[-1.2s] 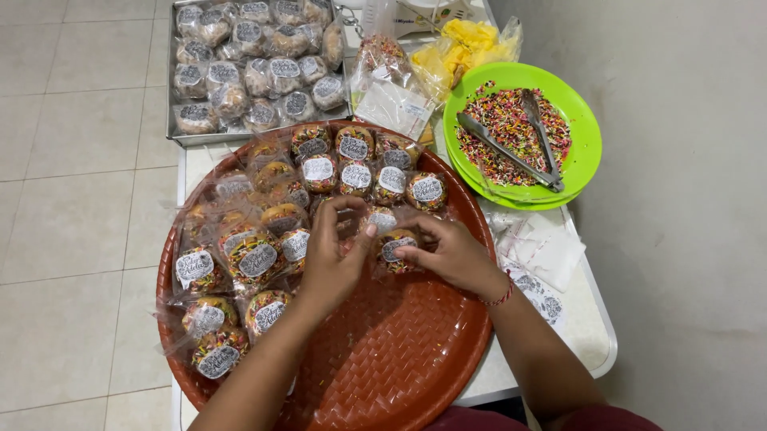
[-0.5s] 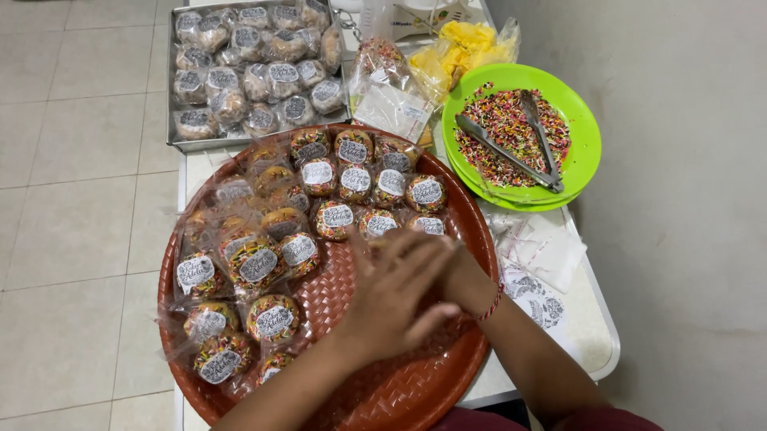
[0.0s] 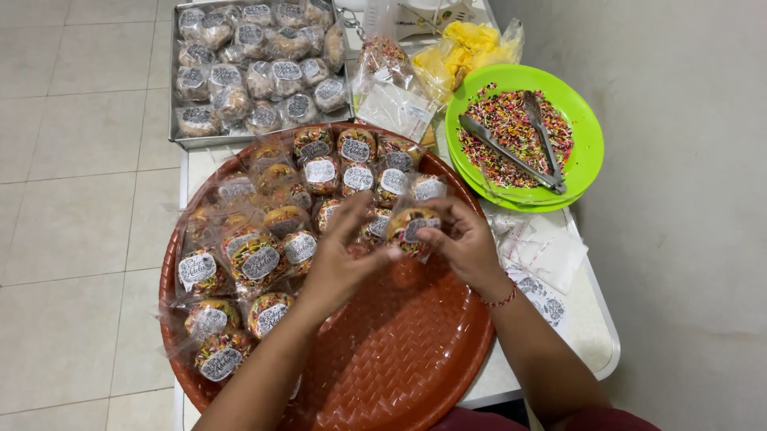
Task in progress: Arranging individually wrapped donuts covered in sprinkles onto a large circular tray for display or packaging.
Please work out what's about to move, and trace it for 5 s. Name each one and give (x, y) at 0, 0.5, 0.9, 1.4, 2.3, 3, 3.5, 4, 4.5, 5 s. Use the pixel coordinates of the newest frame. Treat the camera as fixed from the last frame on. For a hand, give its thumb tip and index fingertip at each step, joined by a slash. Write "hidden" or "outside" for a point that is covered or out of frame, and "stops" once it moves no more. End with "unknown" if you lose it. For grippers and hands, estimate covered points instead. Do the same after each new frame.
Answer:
wrapped sprinkle donut with label: (413, 232) (386, 228) (378, 223) (375, 220) (373, 217) (370, 215) (392, 235) (391, 238) (394, 235) (399, 240)
left hand: (401, 252)/(369, 189) (381, 244)/(377, 216) (379, 239)/(375, 211) (375, 236)/(372, 213) (372, 233)/(369, 211) (371, 234)/(362, 199) (394, 245)/(388, 214) (387, 233)/(382, 216) (396, 239)/(387, 218) (393, 234)/(391, 220)
right hand: (422, 232)/(426, 203) (488, 204)/(421, 232) (450, 215)/(423, 224) (447, 218)/(422, 233) (581, 167)/(578, 180) (618, 161)/(609, 151) (398, 245)/(397, 208) (401, 241)/(397, 215) (405, 229)/(401, 214) (402, 235)/(399, 222)

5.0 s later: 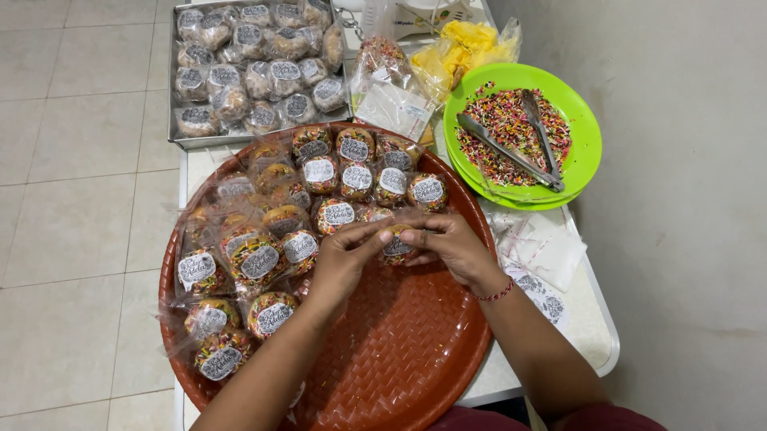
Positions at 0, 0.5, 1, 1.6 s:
left hand: (391, 235)/(389, 221) (380, 227)/(381, 221) (372, 228)/(368, 239) (375, 239)/(365, 250)
right hand: (400, 236)/(397, 223) (404, 226)/(399, 223) (407, 226)/(401, 228) (409, 233)/(417, 239)

